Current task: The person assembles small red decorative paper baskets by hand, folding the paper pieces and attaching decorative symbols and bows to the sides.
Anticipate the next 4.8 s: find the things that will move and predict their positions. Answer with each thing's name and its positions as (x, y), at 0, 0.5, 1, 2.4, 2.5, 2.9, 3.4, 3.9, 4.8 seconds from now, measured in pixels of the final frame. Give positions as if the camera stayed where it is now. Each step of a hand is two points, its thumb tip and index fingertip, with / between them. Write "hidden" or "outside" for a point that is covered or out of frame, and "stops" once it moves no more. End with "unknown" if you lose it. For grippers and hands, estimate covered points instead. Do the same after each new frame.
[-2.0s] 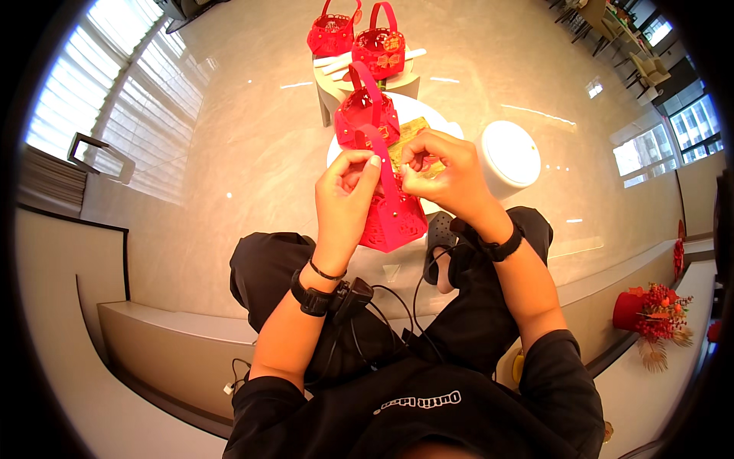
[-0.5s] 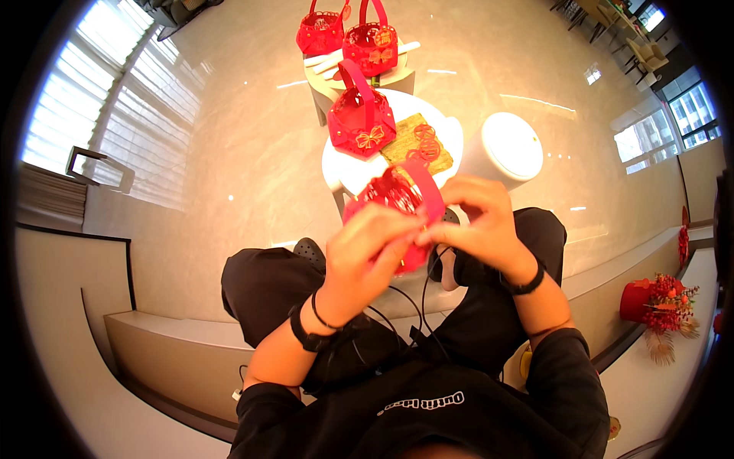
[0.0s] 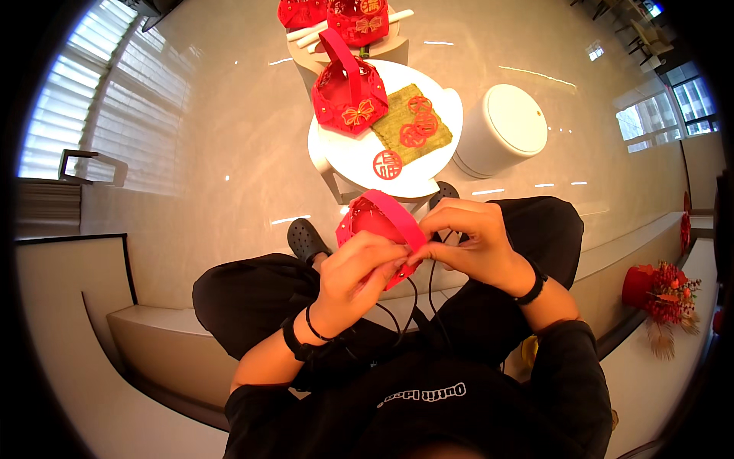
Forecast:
red paper basket with handle and gold bow: (378, 235) (400, 247) (402, 237) (388, 233) (389, 236) (393, 240) (397, 250) (401, 249) (395, 231)
left hand: (395, 260)/(402, 251) (393, 231)/(396, 211) (389, 207)/(389, 198) (361, 185)/(363, 172) (360, 187)/(361, 174) (356, 191)/(357, 180) (361, 200)/(361, 186) (358, 193)/(360, 177) (340, 170)/(350, 164)
right hand: (416, 256)/(423, 236) (411, 223)/(414, 211) (400, 202)/(406, 191) (378, 202)/(379, 196) (379, 207)/(380, 201) (381, 212)/(381, 206) (382, 220)/(382, 216) (383, 215)/(381, 209) (388, 192)/(388, 185)

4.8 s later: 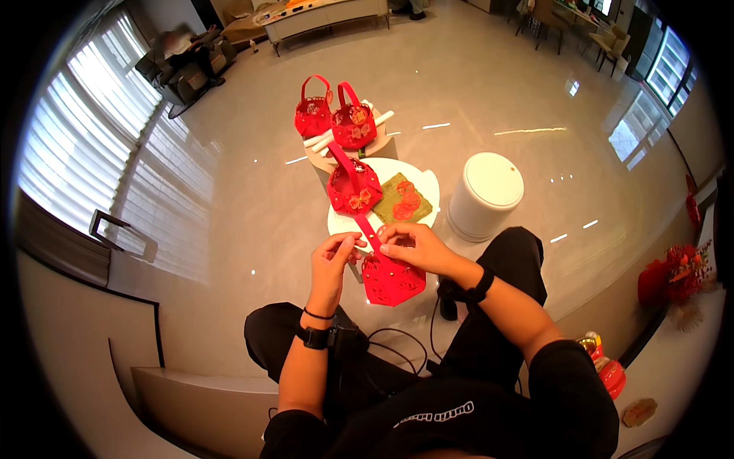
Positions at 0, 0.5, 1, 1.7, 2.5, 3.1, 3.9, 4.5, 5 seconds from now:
left hand: (349, 240)/(356, 236) (350, 237)/(360, 228) (340, 237)/(350, 230) (362, 249)/(362, 229) (375, 258)/(376, 242) (377, 259)/(379, 246) (380, 265)/(381, 250) (378, 259)/(380, 248) (360, 247)/(364, 236)
right hand: (383, 251)/(383, 247) (410, 225)/(401, 228) (401, 219)/(388, 218) (394, 224)/(389, 227) (390, 234)/(391, 231) (393, 235)/(394, 232) stops

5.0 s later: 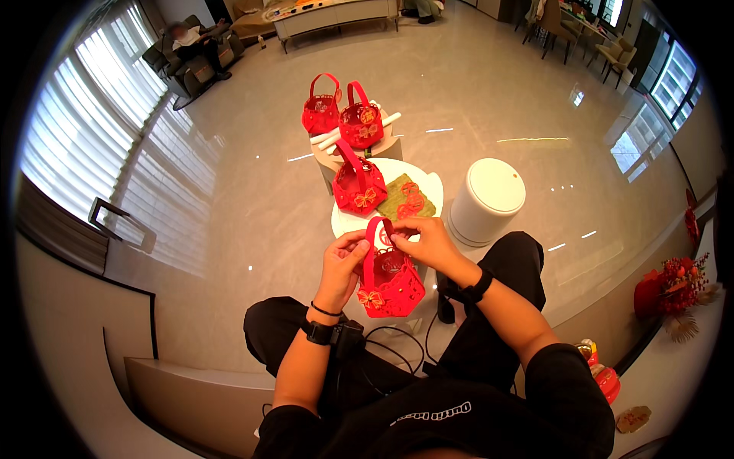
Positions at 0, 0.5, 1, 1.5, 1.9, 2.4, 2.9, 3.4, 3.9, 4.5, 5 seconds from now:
red paper basket with handle and gold bow: (390, 286) (392, 286) (390, 288) (389, 288) (389, 289) (390, 267) (401, 250) (384, 241) (354, 221) (363, 207) (362, 206)
left hand: (364, 242)/(369, 231) (361, 242)/(366, 230) (362, 243)/(366, 230) (366, 245)/(370, 232) (368, 246)/(372, 234) (337, 227)/(348, 212) (356, 236)/(407, 233) (343, 229)/(380, 217) (312, 224)/(355, 202) (325, 221)/(361, 206) (330, 222)/(356, 201)
right hand: (395, 238)/(392, 227) (395, 240)/(392, 228) (394, 241)/(391, 229) (393, 238)/(392, 231) (396, 233)/(397, 230) (418, 203)/(412, 200) (435, 184)/(429, 184) (423, 192)/(422, 177) (386, 237)/(384, 200) (388, 230)/(388, 189) (395, 226)/(389, 185)

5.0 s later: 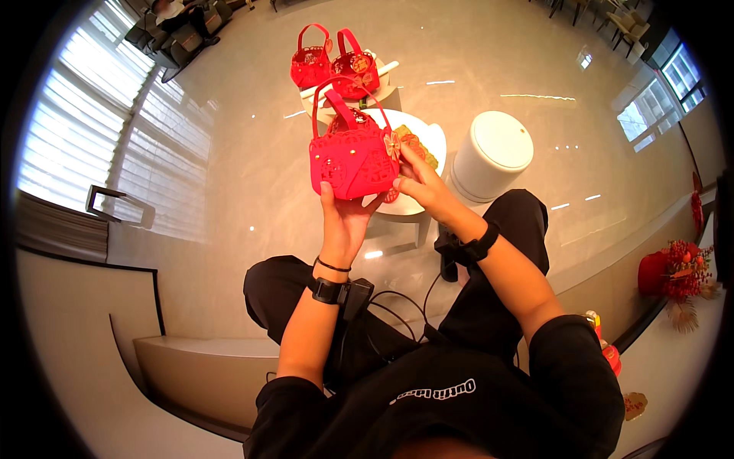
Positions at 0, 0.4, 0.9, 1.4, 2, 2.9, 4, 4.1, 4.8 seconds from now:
red paper basket with handle and gold bow: (354, 161) (351, 162) (347, 161) (348, 179) (343, 170) (349, 174) (365, 161) stops
left hand: (319, 180)/(348, 155) (326, 186)/(342, 156) (300, 179)/(343, 152) (314, 180)/(369, 163) (304, 175)/(355, 154) (310, 173)/(364, 157) (366, 200)/(327, 157) (367, 200)/(326, 155) (314, 182)/(352, 152)
right hand: (393, 181)/(385, 136) (395, 178)/(389, 140) (393, 176)/(386, 134) (388, 187)/(389, 142) (388, 191)/(384, 140) (388, 192)/(380, 156) (383, 201)/(389, 130) (383, 204)/(390, 131) (395, 177)/(384, 146)

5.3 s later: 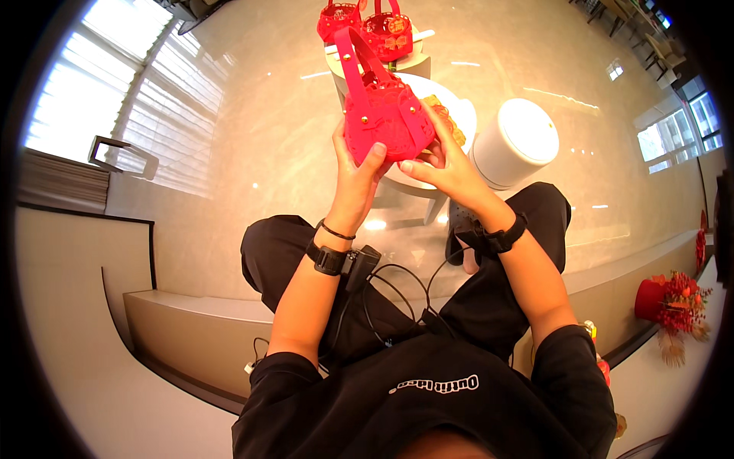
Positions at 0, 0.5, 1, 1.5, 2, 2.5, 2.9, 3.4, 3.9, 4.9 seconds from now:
red paper basket with handle and gold bow: (387, 122) (388, 125) (396, 120) (389, 120) (392, 142) (394, 138) (398, 137) (420, 137) (435, 164) (292, 134)
left hand: (379, 140)/(356, 112) (403, 154)/(353, 116) (384, 144)/(355, 113) (396, 151)/(353, 107) (331, 130)/(359, 107) (332, 132)/(366, 114) (336, 130)/(380, 119) (379, 149)/(370, 104) (425, 205)/(394, 147) (251, 152)/(302, 107)
right hand: (408, 159)/(418, 103) (420, 150)/(427, 105) (402, 161)/(425, 97) (416, 154)/(427, 99) (414, 184)/(421, 98) (471, 113)/(424, 95) (461, 107)/(419, 98) (468, 101)/(426, 101) (467, 109)/(421, 113) (513, 95)/(487, 83)

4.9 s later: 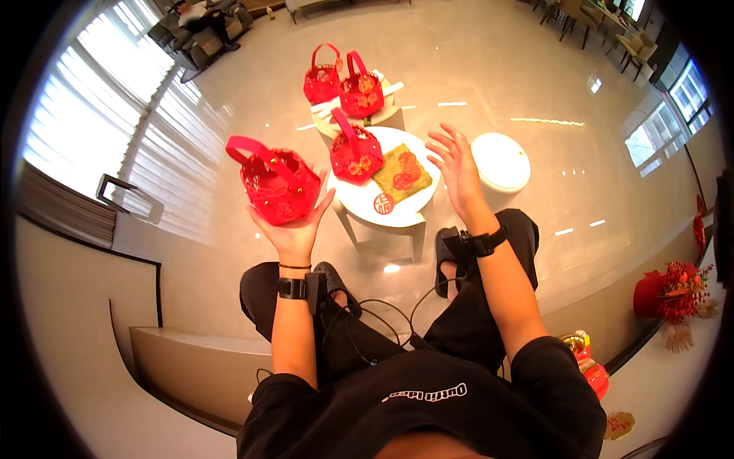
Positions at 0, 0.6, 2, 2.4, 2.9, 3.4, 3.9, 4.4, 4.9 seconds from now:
red paper basket with handle and gold bow: (281, 187) (293, 153) (302, 168) (317, 160) (240, 150) (253, 158) (320, 165) (342, 181) (370, 223)
round red Fu character ornament: (384, 203) (384, 203) (382, 204) (386, 201) (387, 200) (377, 189) (368, 126) hidden hidden
left hand: (249, 201)/(288, 164) (250, 162)/(283, 134) (253, 169)/(285, 144) (265, 162)/(295, 137) (248, 150)/(218, 146) (222, 162)/(241, 133) (274, 164)/(292, 146) (288, 172)/(317, 154) (327, 205)/(356, 184)
right hand: (458, 134)/(439, 126) (417, 141)/(410, 124) (389, 205)/(385, 190) (390, 209)/(387, 189) (391, 210)/(389, 193) (383, 189)/(379, 184) (376, 137)/(371, 128) (370, 173)/(376, 166) (362, 213)/(360, 200)

